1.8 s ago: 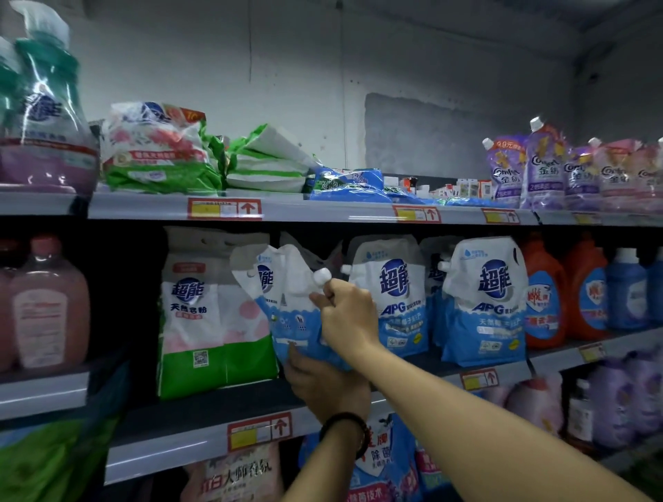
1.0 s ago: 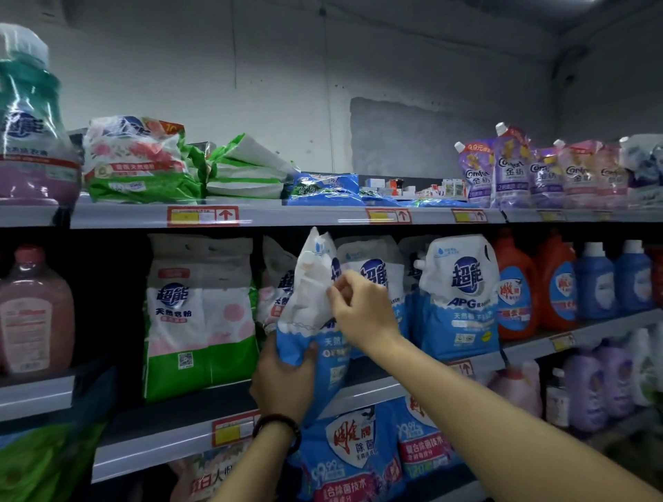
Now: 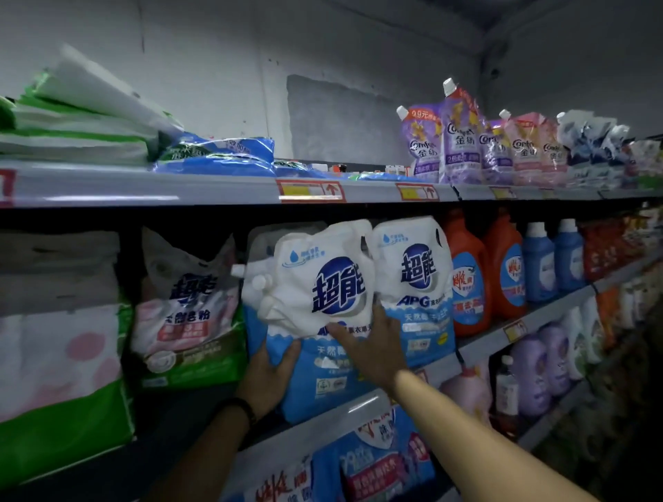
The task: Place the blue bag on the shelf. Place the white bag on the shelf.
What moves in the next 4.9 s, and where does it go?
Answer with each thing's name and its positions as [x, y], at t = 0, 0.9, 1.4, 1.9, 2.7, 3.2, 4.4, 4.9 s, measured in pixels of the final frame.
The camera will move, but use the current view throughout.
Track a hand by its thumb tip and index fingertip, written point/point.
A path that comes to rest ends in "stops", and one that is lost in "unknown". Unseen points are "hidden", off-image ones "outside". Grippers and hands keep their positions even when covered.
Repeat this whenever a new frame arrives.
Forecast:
blue and white detergent pouch: [323, 316] [319, 318] [306, 324] stops
white and green soap powder bag: [57, 352] [57, 352] [57, 352] [35, 353] [58, 347] [25, 350] [16, 392] [35, 346]
left hand: [298, 343]/[300, 333] [234, 375]/[233, 380] outside outside outside outside/[8, 422] outside outside
right hand: [331, 326]/[362, 300] [274, 363]/[349, 296] [163, 433]/[192, 396] [59, 421]/[98, 388] [21, 486]/[79, 436] outside/[27, 431] [75, 451]/[102, 401] [71, 401]/[101, 367]

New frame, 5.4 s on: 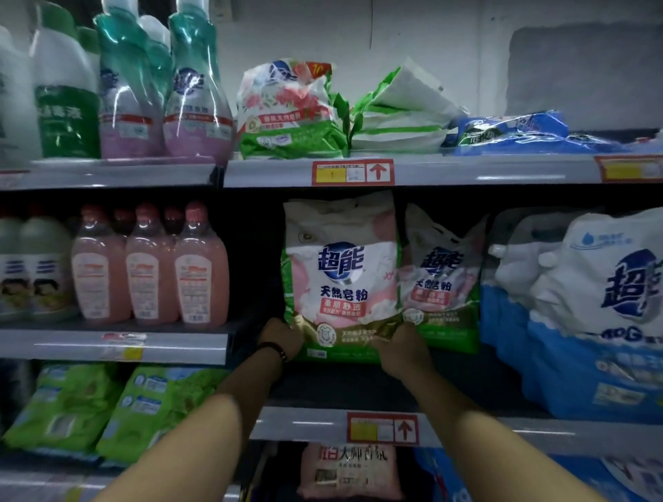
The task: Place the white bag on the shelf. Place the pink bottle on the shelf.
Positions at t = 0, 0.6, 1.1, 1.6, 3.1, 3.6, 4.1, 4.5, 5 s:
left hand: [294, 326]/[291, 333] [248, 389]/[254, 378] [193, 361]/[172, 345] [195, 350]/[158, 368] [166, 260]/[164, 234] [150, 271]/[162, 220] [132, 276]/[171, 232] [111, 277]/[159, 224] [100, 268]/[114, 237]
right hand: [371, 337]/[385, 337] [332, 355]/[335, 353] [215, 312]/[240, 289] [191, 302]/[209, 281] [199, 271]/[232, 283] [200, 273]/[232, 281] [201, 272]/[229, 281] [205, 273]/[231, 284] [193, 274]/[234, 276]

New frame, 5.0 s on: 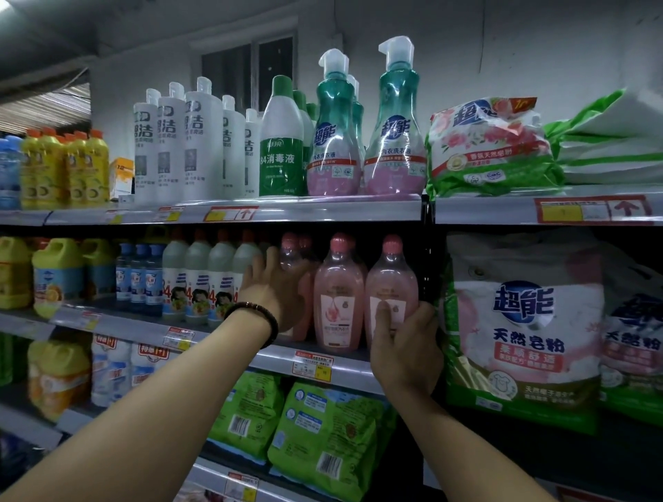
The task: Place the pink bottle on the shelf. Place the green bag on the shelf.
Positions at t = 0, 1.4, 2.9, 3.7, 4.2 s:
green soap powder bag with bear print: [329, 439] [329, 439] [322, 435] outside [314, 477]
left hand: [301, 290]/[310, 264] [269, 289]/[313, 263] outside/[313, 426] outside outside/[264, 496]
right hand: [386, 304]/[417, 308] [386, 309]/[415, 310] [325, 442]/[334, 447] outside [339, 482]/[341, 463]

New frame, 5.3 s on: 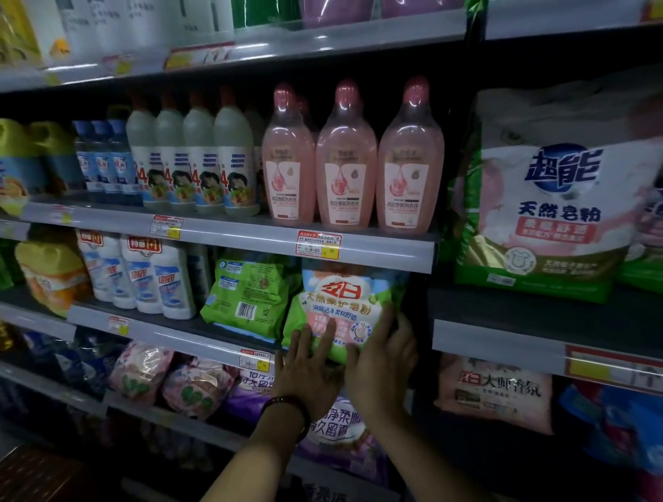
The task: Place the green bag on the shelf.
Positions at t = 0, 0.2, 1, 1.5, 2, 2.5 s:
green soap powder bag with bear print: [249, 295] [249, 295] [244, 289] [236, 323] [210, 390] [211, 361]
left hand: [339, 365]/[331, 319] [309, 349]/[316, 334] [250, 311]/[240, 303] [187, 317]/[187, 314] [144, 384]/[168, 380] [236, 391]/[212, 343]
right hand: [350, 346]/[386, 311] [326, 373]/[329, 327] [304, 387]/[328, 322] [296, 356]/[309, 336] [280, 381]/[240, 385] [237, 345]/[253, 328]

